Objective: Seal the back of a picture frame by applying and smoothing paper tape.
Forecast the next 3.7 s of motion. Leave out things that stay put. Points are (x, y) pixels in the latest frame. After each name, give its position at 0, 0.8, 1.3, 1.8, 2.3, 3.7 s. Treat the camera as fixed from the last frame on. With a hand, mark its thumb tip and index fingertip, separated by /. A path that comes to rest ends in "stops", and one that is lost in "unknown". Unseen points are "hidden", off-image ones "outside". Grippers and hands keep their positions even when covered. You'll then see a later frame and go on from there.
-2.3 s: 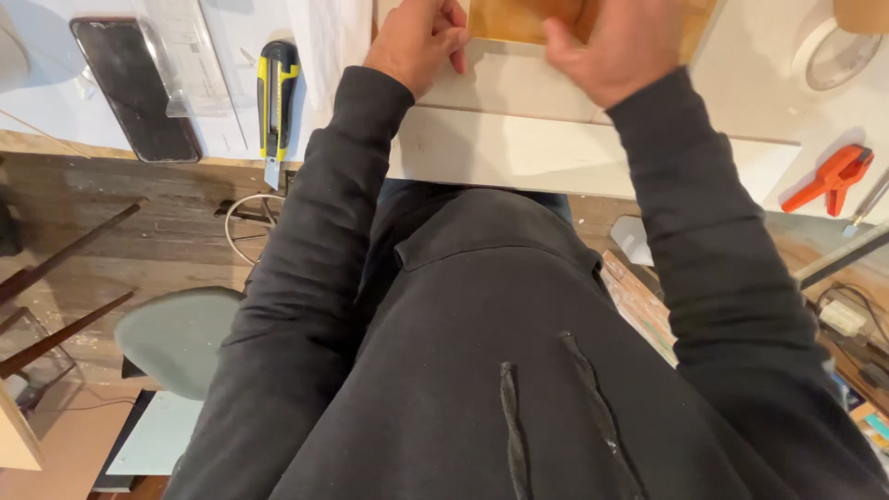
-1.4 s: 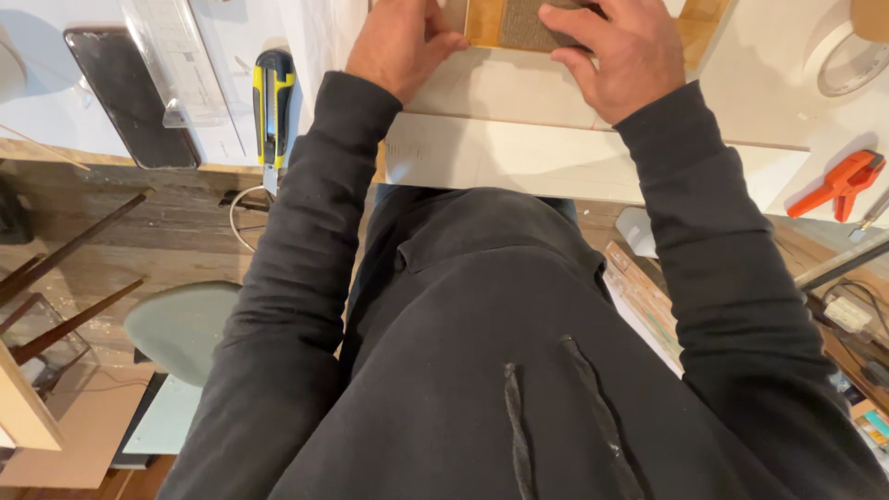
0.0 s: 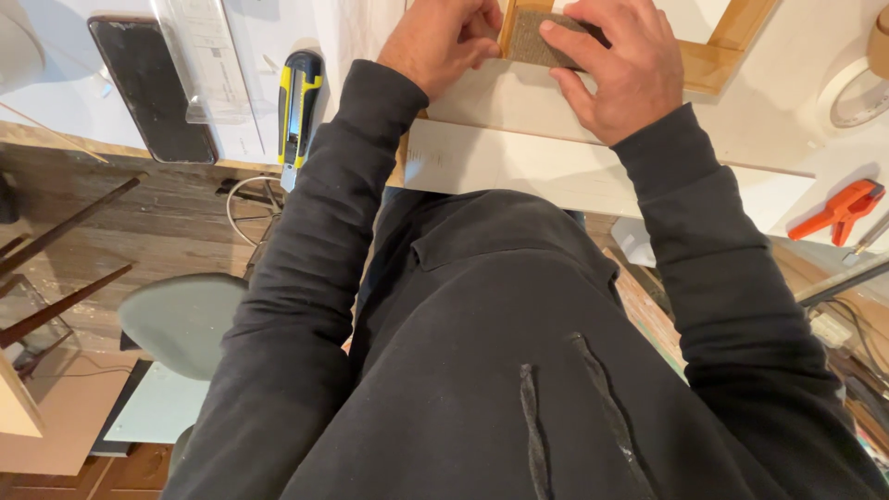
brown sanding block: (550, 40) (549, 39) (551, 44) (608, 47) (548, 43) (582, 50)
left hand: (492, 49)/(488, 30) (492, 48)/(487, 26) (493, 46)/(492, 18) (500, 55)/(489, 20) (500, 61)/(492, 29) (530, 72)/(571, 33)
right hand: (570, 74)/(556, 35) (567, 75)/(556, 36) (569, 74)/(558, 38) (624, 83)/(617, 46) (564, 74)/(557, 38) (663, 123)/(716, 109)

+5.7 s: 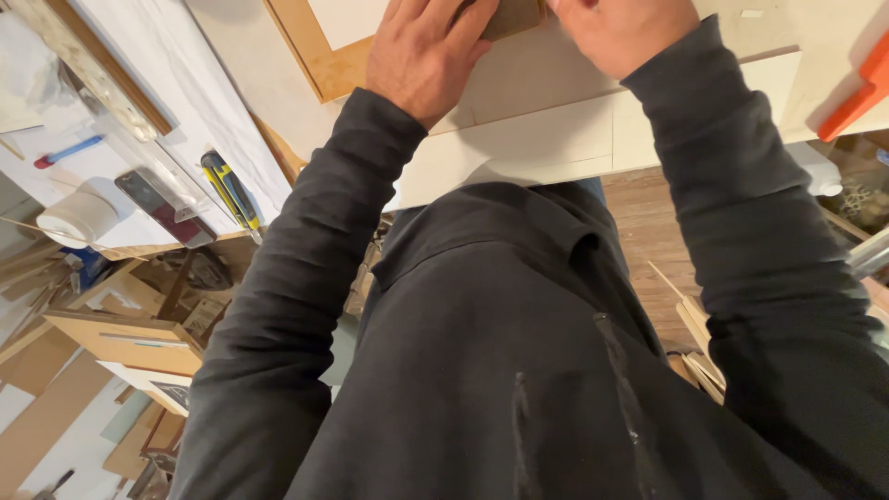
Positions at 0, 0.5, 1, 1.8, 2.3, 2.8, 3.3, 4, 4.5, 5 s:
brown sanding block: (508, 17) (509, 16) (516, 19) (540, 47) (558, 67) (607, 44) (653, 23) (673, 1) (651, 5) outside

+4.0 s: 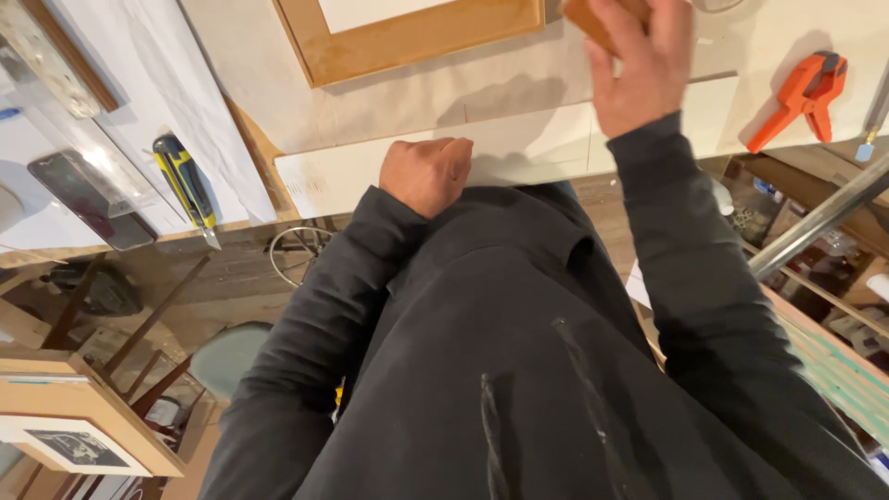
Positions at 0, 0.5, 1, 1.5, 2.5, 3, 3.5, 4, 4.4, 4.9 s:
brown sanding block: (600, 19) (582, 21) (561, 6) (586, 9) (535, 1) outside outside stops
left hand: (462, 157)/(453, 165) (471, 163)/(460, 167) (467, 164)/(460, 167) (477, 142)/(456, 145) unknown
right hand: (591, 57)/(588, 9) (578, 52)/(581, 7) (562, 46)/outside (563, 4)/outside (558, 49)/(571, 9) outside outside outside outside outside

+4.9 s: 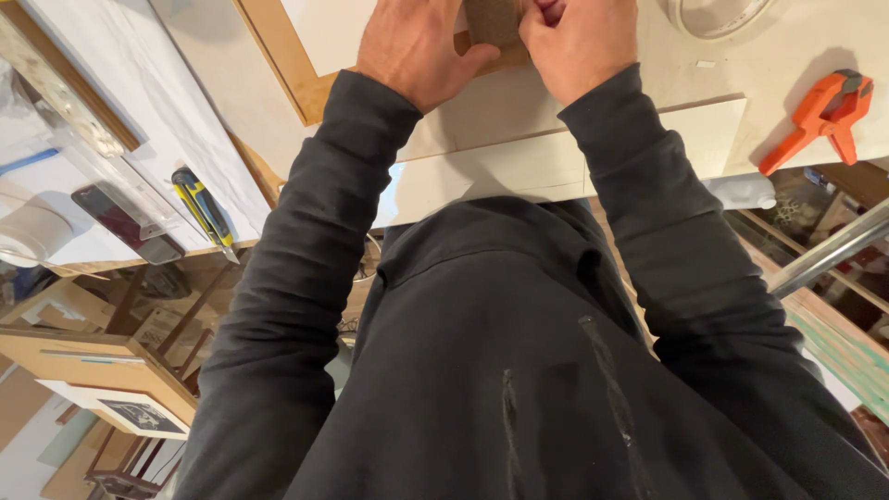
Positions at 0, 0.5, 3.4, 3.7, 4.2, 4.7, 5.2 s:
brown sanding block: (490, 21) (494, 34) (484, 37) (249, 75) (205, 107) stops
left hand: (488, 52)/outside (489, 73)/outside (483, 65)/(455, 21) (298, 113)/(199, 71) (251, 145)/(163, 113) stops
right hand: (536, 9)/(541, 13) (536, 4)/(542, 23) (538, 129)/(548, 129) (541, 106)/(549, 101) (526, 25)/(539, 36) (524, 47)/(533, 46) (518, 63)/(531, 74)

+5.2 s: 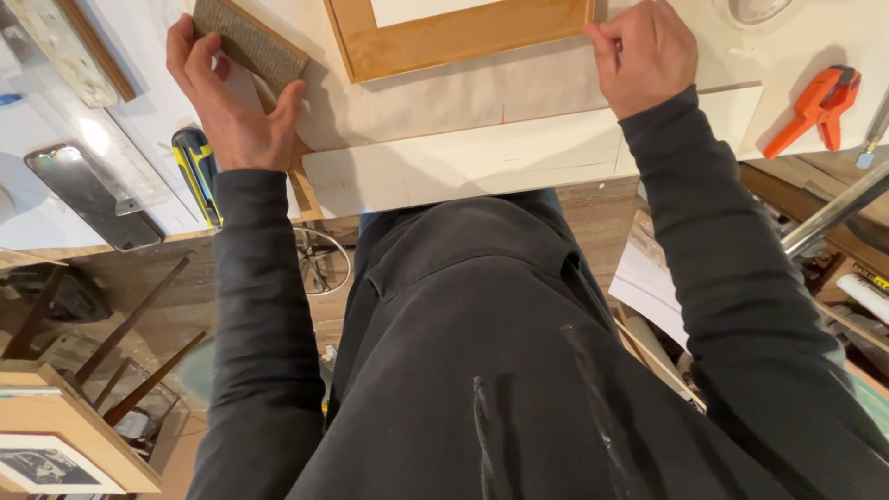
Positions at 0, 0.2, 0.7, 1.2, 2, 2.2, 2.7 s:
brown sanding block: (253, 42) (253, 43) (257, 39) (264, 43) (260, 44) (269, 46) (279, 46)
left hand: (293, 97)/(216, 43) (294, 97)/(216, 43) (293, 92)/(200, 29) (297, 92)/(201, 30) (287, 97)/(190, 28) (294, 95)/(197, 25) (298, 94)/(210, 24)
right hand: (601, 31)/(618, 42) (592, 30)/(608, 47) (468, 35)/(485, 58) (448, 50)/(464, 74) (344, 63)/(372, 73) (344, 71)/(379, 50) (337, 54)/(380, 40)

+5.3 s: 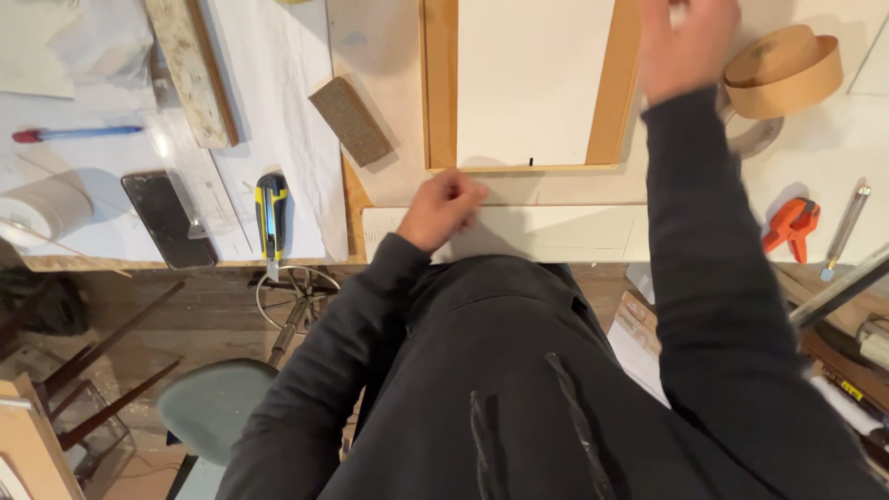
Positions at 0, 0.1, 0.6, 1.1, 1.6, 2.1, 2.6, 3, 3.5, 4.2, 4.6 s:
brown sanding block: (350, 121) (350, 121) (353, 122) (393, 123) (358, 161) stops
roll of brown paper tape: (781, 72) (781, 72) (781, 72) (656, 176) (549, 264) (569, 236) (654, 182) (649, 165) (674, 164) (685, 166) (682, 167)
left hand: (479, 192)/(471, 202) (429, 177)/(420, 197) (392, 153)/(333, 122) (430, 166)/(410, 146) (538, 281)/(533, 229) (428, 188)/(442, 179) (417, 160)/(418, 159) (424, 161)/(418, 158) (427, 163)/(418, 158) (431, 163)/(418, 162) (433, 163)/(414, 153)
right hand: outside (687, 83)/(687, 75) (792, 116)/(840, 56) unknown

